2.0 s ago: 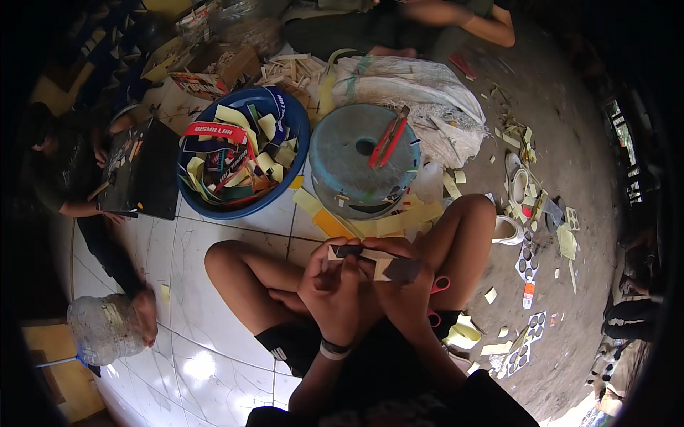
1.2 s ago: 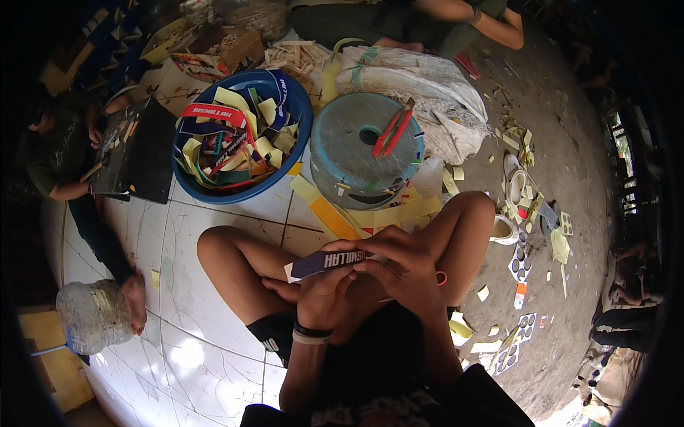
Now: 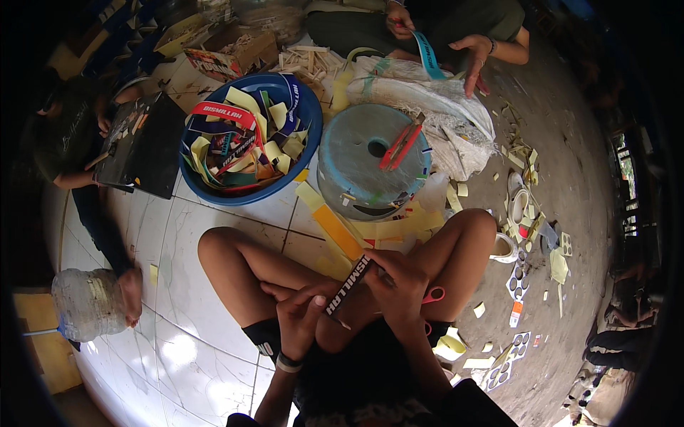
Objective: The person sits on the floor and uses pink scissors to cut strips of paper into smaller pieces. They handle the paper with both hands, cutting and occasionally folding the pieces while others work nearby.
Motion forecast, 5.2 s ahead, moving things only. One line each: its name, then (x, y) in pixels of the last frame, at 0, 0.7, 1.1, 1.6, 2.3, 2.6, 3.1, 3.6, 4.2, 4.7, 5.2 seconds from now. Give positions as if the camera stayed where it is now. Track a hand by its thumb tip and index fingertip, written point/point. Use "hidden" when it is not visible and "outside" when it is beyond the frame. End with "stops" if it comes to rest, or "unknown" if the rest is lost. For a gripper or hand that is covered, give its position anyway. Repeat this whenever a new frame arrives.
dark BISMILLAH sticker strip: (347, 285) (336, 289) (325, 295) (318, 297) (312, 323) (303, 312) (306, 308) (313, 305) (306, 293) (288, 280) (288, 277)
orange sticker strip: (338, 232) (338, 232) (338, 232) (338, 232) (328, 230) (322, 232) (359, 207) (355, 165) (367, 169) stops
left hand: (317, 293)/(328, 284) (306, 294)/(309, 285) (306, 314)/(304, 298) (290, 296)/(290, 277) (291, 321)/(291, 308) (289, 313)/(289, 299) (289, 306)/(289, 292) (292, 305)/(287, 295) (295, 269)/(293, 258) (291, 267)/(286, 253) (281, 264)/(288, 253)
right hand: (375, 265)/(369, 249) (364, 289)/(362, 278) (353, 290)/(351, 280) (343, 314)/(335, 292) (340, 247)/(350, 234) (332, 253)/(341, 243) (361, 213)/(353, 213) (386, 176)/(398, 151) (415, 236)/(420, 206) (394, 249)/(396, 237) (367, 261)/(367, 227)

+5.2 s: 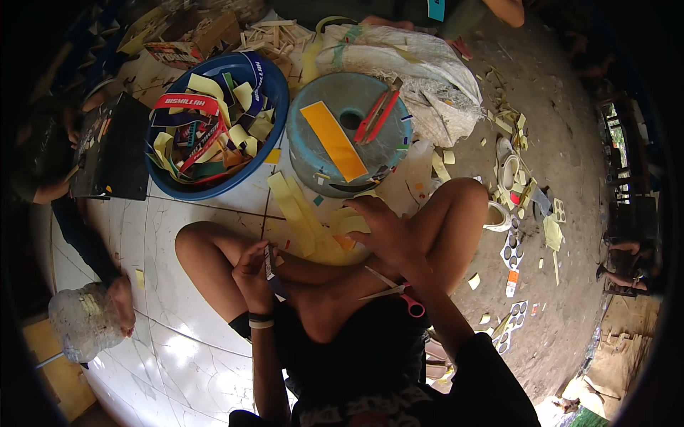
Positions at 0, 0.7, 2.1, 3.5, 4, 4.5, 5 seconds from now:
dark BISMILLAH sticker strip: (269, 267) (243, 265) (268, 265) (267, 268) (261, 267) (263, 266) (271, 268)
small dark square sticker: hidden hidden hidden hidden hidden (315, 194) (322, 223)
round teal plastic container: (348, 132) (348, 132) (348, 132) (372, 133) (364, 141) stops
left hand: (260, 254)/(266, 241) (255, 252)/(254, 240) (272, 250)/(266, 238) stops
right hand: (350, 242)/(347, 205) (297, 247)/(298, 239) (323, 208)/(337, 189) (273, 128)/(284, 114) (283, 147)/(287, 126) (329, 220)/(328, 197) (330, 228)/(331, 217)

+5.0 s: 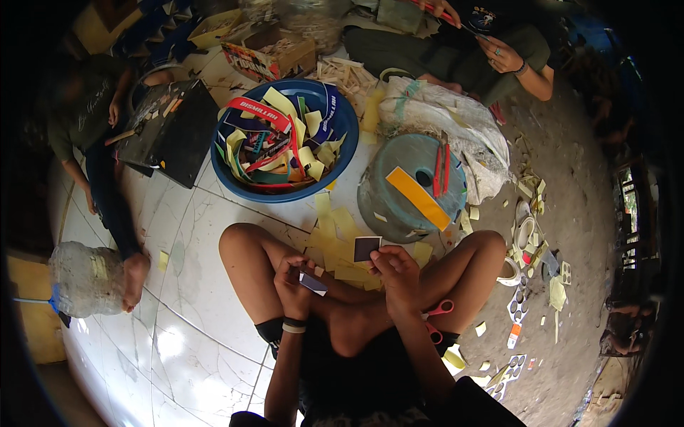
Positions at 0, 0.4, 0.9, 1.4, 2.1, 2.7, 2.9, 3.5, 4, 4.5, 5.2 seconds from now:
dark BISMILLAH sticker strip: (310, 281) (300, 283) (313, 278) (343, 281) (378, 321) (365, 280) (363, 282) (372, 276) (367, 282) (365, 296) (367, 290)
small dark square sticker: (367, 249) (360, 270) (325, 293) (369, 270) (399, 285) (401, 260) (394, 259) (406, 257) (396, 253) (387, 263) (398, 261)
left hand: (313, 264)/(306, 258) (309, 264)/(305, 259) (318, 271)/(311, 263) (330, 295)/(332, 286) (364, 354)/(381, 297) (345, 302)/(351, 291) (351, 305)/(350, 298) (359, 316)/(361, 293) (350, 309)/(353, 294) (357, 324)/(360, 309) (351, 322)/(346, 307)
right hand: (374, 254)/(375, 246) (364, 276)/(355, 267) (333, 293)/(330, 285) (369, 273)/(366, 268) (402, 295)/(389, 285) (406, 262)/(402, 259) (399, 263)/(394, 260) (412, 259)/(408, 258) (403, 256)/(406, 263) (396, 263)/(392, 262) (405, 263)/(395, 257)

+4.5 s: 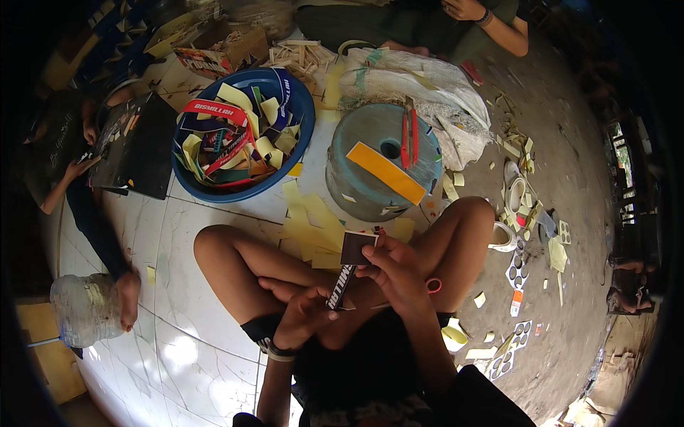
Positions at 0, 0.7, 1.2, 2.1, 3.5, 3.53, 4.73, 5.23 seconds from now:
dark BISMILLAH sticker strip: (341, 285) (342, 278) (361, 266) (366, 264) (308, 238) (309, 236) (292, 243) (267, 256)
small dark square sticker: (358, 249) (372, 244) (385, 238) (396, 234) (327, 256) (326, 256) (308, 268) (286, 278)
left hand: (338, 315)/(339, 299) (329, 315)/(324, 299) (351, 304)/(339, 292) (338, 291)/(328, 277) (301, 269)/(311, 262) (302, 268)/(310, 262) (302, 281)/(303, 278) (281, 290)/(281, 290)
right hand: (368, 247)/(365, 246) (379, 245)/(369, 240) (392, 240)/(384, 235) (402, 243)/(394, 238) (333, 257)/(336, 252) (333, 256)/(337, 251) (313, 268)/(315, 263) (302, 279)/(305, 274)

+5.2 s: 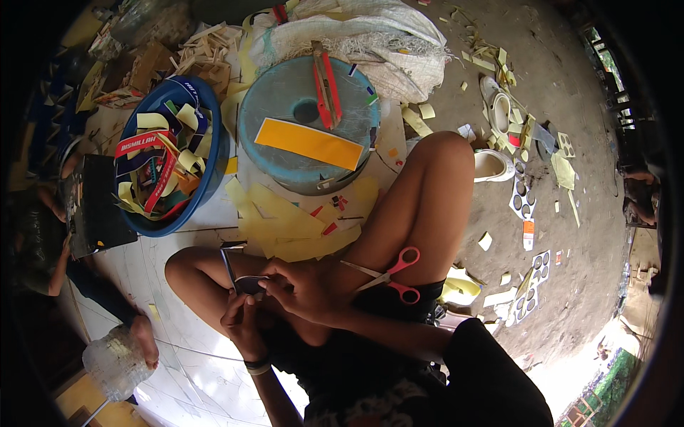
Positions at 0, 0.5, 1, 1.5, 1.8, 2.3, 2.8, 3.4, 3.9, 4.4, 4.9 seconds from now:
dark BISMILLAH sticker strip: (229, 267) (248, 252) (270, 221) (277, 222) (283, 221) (286, 220) (244, 221) (261, 233) (277, 238) (286, 236) (288, 237)
small dark square sticker: (251, 285) (264, 271) (300, 231) (303, 231) (303, 233) (300, 234) (339, 194) (309, 228) (313, 232) (314, 224) (304, 228)
left hand: (253, 297)/(254, 296) (260, 284)/(260, 279) (283, 255)/(280, 245) (288, 253)/(286, 246) (291, 252)/(290, 247) (290, 251)/(289, 246) (264, 251)/(262, 236) (268, 249)/(268, 237) (277, 251)/(277, 243) (294, 252)/(288, 238) (298, 253)/(295, 241)
right hand: (264, 283)/(266, 277) (276, 267)/(278, 263) (306, 232)/(311, 230) (308, 233)/(313, 229) (305, 235)/(311, 224) (302, 246)/(302, 240) (356, 205)/(354, 202) (325, 235)/(308, 229) (318, 234)/(319, 206) (317, 222)/(313, 215) (316, 225)/(314, 220)

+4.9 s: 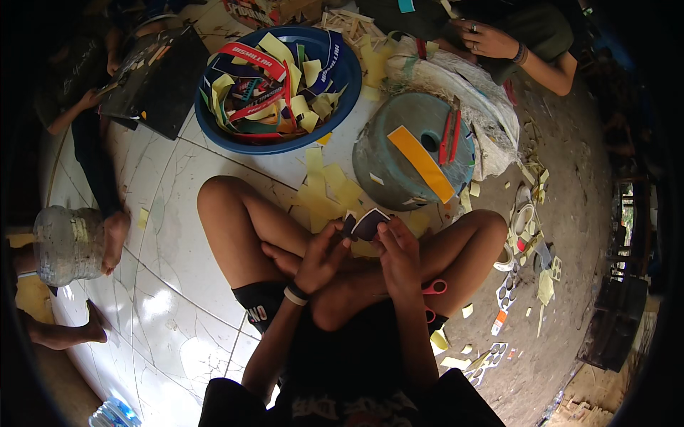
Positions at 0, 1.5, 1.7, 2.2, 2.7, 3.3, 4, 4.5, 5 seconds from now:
dark BISMILLAH sticker strip: (348, 224) (344, 222) (344, 222) (343, 220) (342, 221) (341, 221) (340, 211) (339, 215) (348, 221)
small dark square sticker: (370, 224) (362, 229) (361, 228) (361, 229) (361, 229) (359, 230) (344, 224) (348, 226) (348, 233)
left hand: (350, 242)/(351, 231) (350, 247)/(351, 238) (350, 247)/(349, 238) (350, 247)/(350, 237) (351, 246)/(351, 237) (353, 240)/(348, 242) (338, 231)/(338, 238) stops
right hand: (383, 227)/(381, 222) (365, 227)/(370, 225) (366, 227)/(370, 227) (363, 229)/(368, 225) (361, 230)/(370, 224) (365, 228)/(368, 226) (346, 239)/(348, 230) stops

